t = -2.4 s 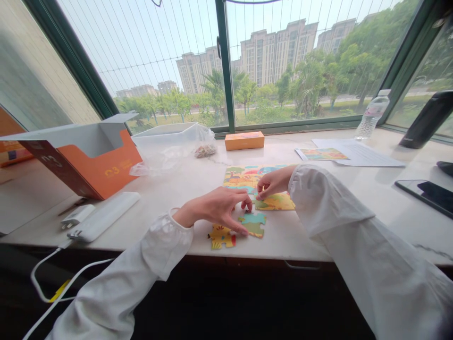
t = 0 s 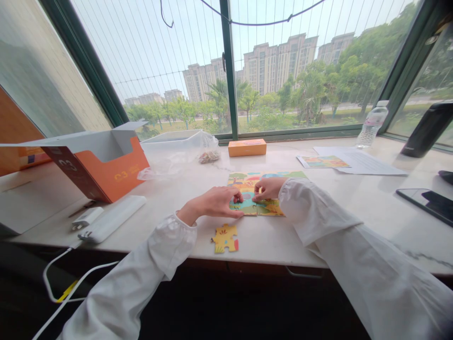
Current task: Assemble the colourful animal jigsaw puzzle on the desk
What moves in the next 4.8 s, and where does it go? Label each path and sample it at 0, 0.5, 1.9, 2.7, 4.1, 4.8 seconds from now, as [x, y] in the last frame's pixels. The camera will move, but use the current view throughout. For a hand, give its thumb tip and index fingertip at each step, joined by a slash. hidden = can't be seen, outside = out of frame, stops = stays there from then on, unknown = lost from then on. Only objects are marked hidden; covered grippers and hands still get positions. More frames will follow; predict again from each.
yellow jigsaw piece: [225, 239] [225, 239] [225, 238] [249, 190] [274, 176] [276, 181]
left hand: [242, 215]/[240, 203] [247, 215]/[241, 204] [216, 243]/[224, 220] [245, 205]/[241, 189] [273, 189]/[269, 171] [269, 192]/[268, 175]
right hand: [253, 202]/[258, 198] [253, 202]/[258, 197] [235, 253]/[233, 222] [261, 203]/[258, 188] [286, 188]/[282, 172] [287, 191]/[284, 175]

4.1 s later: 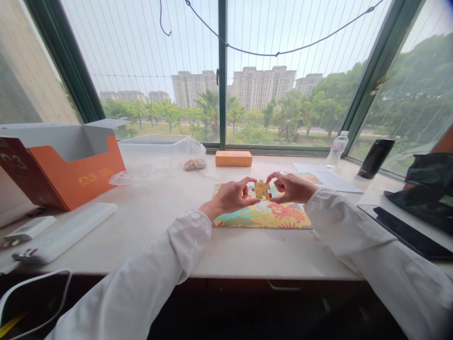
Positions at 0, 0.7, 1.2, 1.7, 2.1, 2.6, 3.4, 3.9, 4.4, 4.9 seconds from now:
yellow jigsaw piece: [261, 190] [262, 194] [261, 194] [261, 194] [261, 200] [262, 206] stops
left hand: [259, 203]/[256, 185] [255, 205]/[255, 188] [255, 205]/[254, 188] [255, 205]/[254, 188] [256, 208]/[254, 194] [256, 208]/[258, 205] [256, 206]/[258, 206] [254, 204]/[256, 203] [216, 178]/[217, 178] [212, 186]/[220, 183]
right hand: [271, 202]/[267, 186] [271, 205]/[269, 190] [271, 204]/[268, 188] [271, 204]/[267, 189] [271, 209]/[268, 194] [270, 210]/[268, 203] [269, 208]/[268, 203] [269, 205]/[268, 203] [298, 175]/[300, 180] [284, 198]/[281, 183]

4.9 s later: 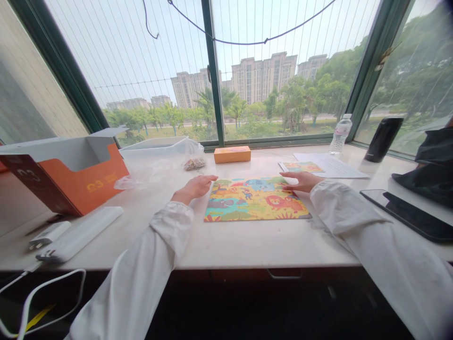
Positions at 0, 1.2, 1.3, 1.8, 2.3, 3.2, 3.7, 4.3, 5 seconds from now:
left hand: [210, 183]/[218, 179] [211, 185]/[218, 181] [211, 185]/[218, 181] [211, 185]/[218, 181] [211, 184]/[217, 180] [221, 200]/[223, 181] [219, 207]/[224, 182] [224, 197]/[223, 181] [210, 187]/[220, 181]
right hand: [283, 188]/[279, 174] [280, 188]/[276, 178] [281, 188]/[276, 178] [281, 186]/[276, 178] [283, 182]/[279, 176] [285, 199]/[274, 176] [286, 200]/[275, 179] [281, 190]/[275, 178] [280, 187]/[277, 177]

